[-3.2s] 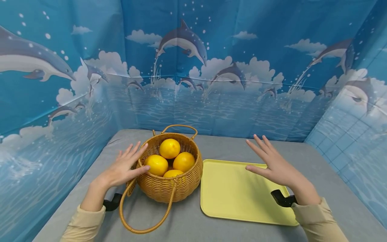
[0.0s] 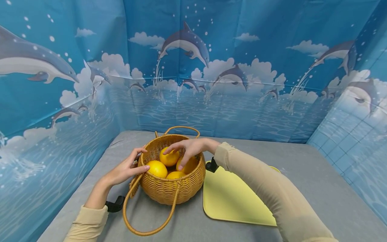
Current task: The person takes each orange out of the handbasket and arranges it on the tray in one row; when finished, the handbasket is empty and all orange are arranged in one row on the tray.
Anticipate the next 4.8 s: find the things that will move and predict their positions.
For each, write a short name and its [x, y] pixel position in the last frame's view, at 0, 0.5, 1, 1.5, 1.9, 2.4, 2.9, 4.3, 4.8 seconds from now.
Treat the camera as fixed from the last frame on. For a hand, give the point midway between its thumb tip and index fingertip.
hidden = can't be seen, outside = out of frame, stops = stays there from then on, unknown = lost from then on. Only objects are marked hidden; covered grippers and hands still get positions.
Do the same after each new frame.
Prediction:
right hand: [177, 160] [178, 163] [182, 163] [184, 165] [186, 166] [188, 166] [189, 169] [189, 169] [184, 169]

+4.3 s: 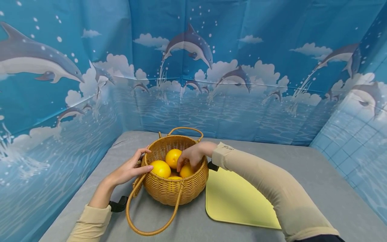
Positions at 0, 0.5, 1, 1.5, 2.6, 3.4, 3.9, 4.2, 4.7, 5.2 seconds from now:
orange: [188, 170] [187, 169] [185, 169] [184, 170] [183, 170] [183, 168] [185, 164] [186, 155] [205, 136] [223, 147]
right hand: [192, 169] [187, 170] [190, 170] [189, 171] [186, 173] [187, 172] [189, 165] [189, 156] [212, 132] [234, 144]

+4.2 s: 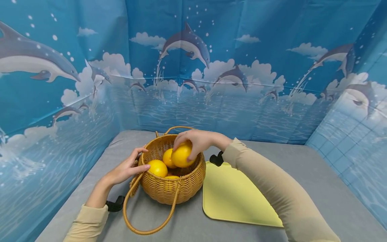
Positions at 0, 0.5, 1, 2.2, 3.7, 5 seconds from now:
orange: [183, 155] [202, 135] [220, 146] [218, 164] stops
right hand: [186, 155] [209, 132] [231, 143] [227, 159] [225, 161] [224, 164]

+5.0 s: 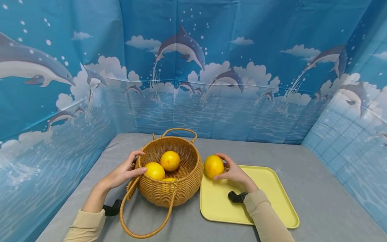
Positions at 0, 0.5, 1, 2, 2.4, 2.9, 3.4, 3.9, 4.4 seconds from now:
right hand: [221, 165] [220, 164] [221, 164] [223, 162] [223, 152] [207, 140] [183, 145] [175, 155] [174, 159]

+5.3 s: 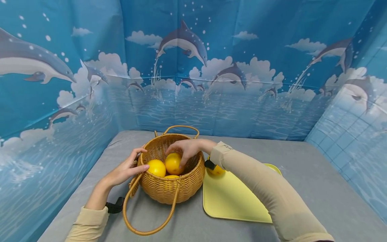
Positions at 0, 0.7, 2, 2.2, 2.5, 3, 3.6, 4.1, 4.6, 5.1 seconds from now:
orange: [174, 163] [175, 166] [174, 166] [174, 166] [175, 166] [175, 166] [175, 165] [177, 159] [189, 147] [216, 149]
right hand: [178, 160] [180, 163] [179, 163] [180, 164] [180, 164] [180, 166] [180, 166] [182, 159] [196, 145] [223, 146]

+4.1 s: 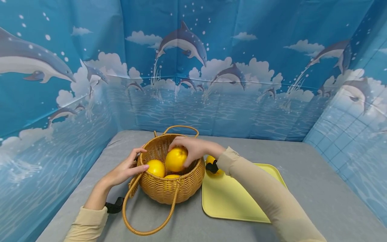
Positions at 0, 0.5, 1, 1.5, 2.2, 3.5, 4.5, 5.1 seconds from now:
orange: [177, 159] [189, 147] [215, 149] [234, 155] [240, 163] [236, 165] stops
right hand: [182, 159] [196, 145] [222, 146] [242, 152] [248, 159] [245, 159] [240, 163] [242, 163]

